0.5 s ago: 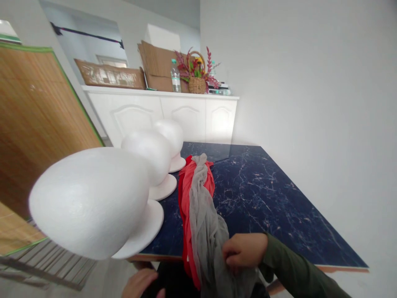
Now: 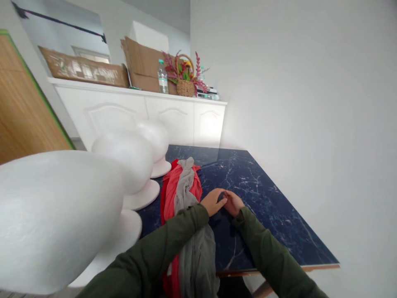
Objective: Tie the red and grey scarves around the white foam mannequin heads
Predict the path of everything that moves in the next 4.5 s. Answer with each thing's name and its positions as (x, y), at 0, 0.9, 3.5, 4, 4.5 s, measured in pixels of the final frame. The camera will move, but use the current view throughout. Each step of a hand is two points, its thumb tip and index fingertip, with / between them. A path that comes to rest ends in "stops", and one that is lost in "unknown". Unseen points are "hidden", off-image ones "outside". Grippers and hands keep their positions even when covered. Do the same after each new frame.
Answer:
white foam mannequin head: (59, 222) (59, 222) (51, 226) (168, 190) (229, 171)
left hand: (227, 202)/(227, 194) (221, 203)/(221, 201) (98, 246)/(52, 240) unknown

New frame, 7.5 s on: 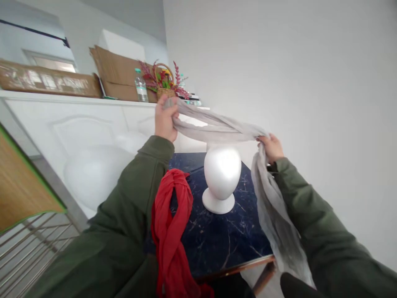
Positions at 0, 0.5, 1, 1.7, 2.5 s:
grey scarf: (248, 134) (238, 192) (233, 209) (211, 212) (209, 205)
left hand: (176, 107)/(165, 97) (193, 186)/(197, 182) (206, 203)/(208, 203) (213, 214)/(214, 201) (213, 208)/(216, 204)
right hand: (260, 139)/(258, 140) (236, 197)/(239, 189) (230, 208)/(234, 198) (212, 202)/(209, 200) (207, 215)/(216, 212)

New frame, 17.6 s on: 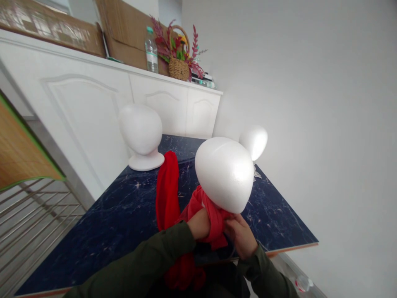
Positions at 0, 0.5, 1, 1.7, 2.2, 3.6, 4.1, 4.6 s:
white foam mannequin head: (225, 177) (207, 179) (223, 176) (223, 176) (223, 176) (250, 164) (279, 165) (282, 168)
coral red scarf: (212, 219) (210, 226) (210, 213) (220, 215) (218, 219) (244, 197) (262, 188) (263, 192)
deep red scarf: (168, 203) (168, 203) (168, 203) (168, 203) (168, 203) (168, 203) (168, 203) (178, 199)
right hand: (226, 222)/(223, 212) (220, 219)/(223, 212) (230, 213)/(226, 216) (209, 231)/(216, 231) (221, 218)/(222, 223) (252, 197)/(252, 186) (270, 192)/(270, 186) (266, 209)/(263, 209)

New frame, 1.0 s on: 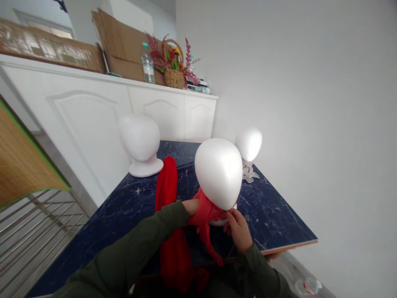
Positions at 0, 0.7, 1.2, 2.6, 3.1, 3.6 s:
white foam mannequin head: (218, 176) (218, 176) (218, 176) (243, 164) (273, 164) (274, 166)
coral red scarf: (205, 214) (214, 215) (214, 219) (239, 197) (258, 187) (258, 190)
left hand: (222, 213)/(223, 212) (230, 216)/(232, 215) unknown
right hand: (225, 213)/(222, 216) (205, 230)/(212, 231) (218, 218)/(219, 223) (248, 196)/(248, 185) (266, 191)/(267, 185) (263, 207)/(260, 208)

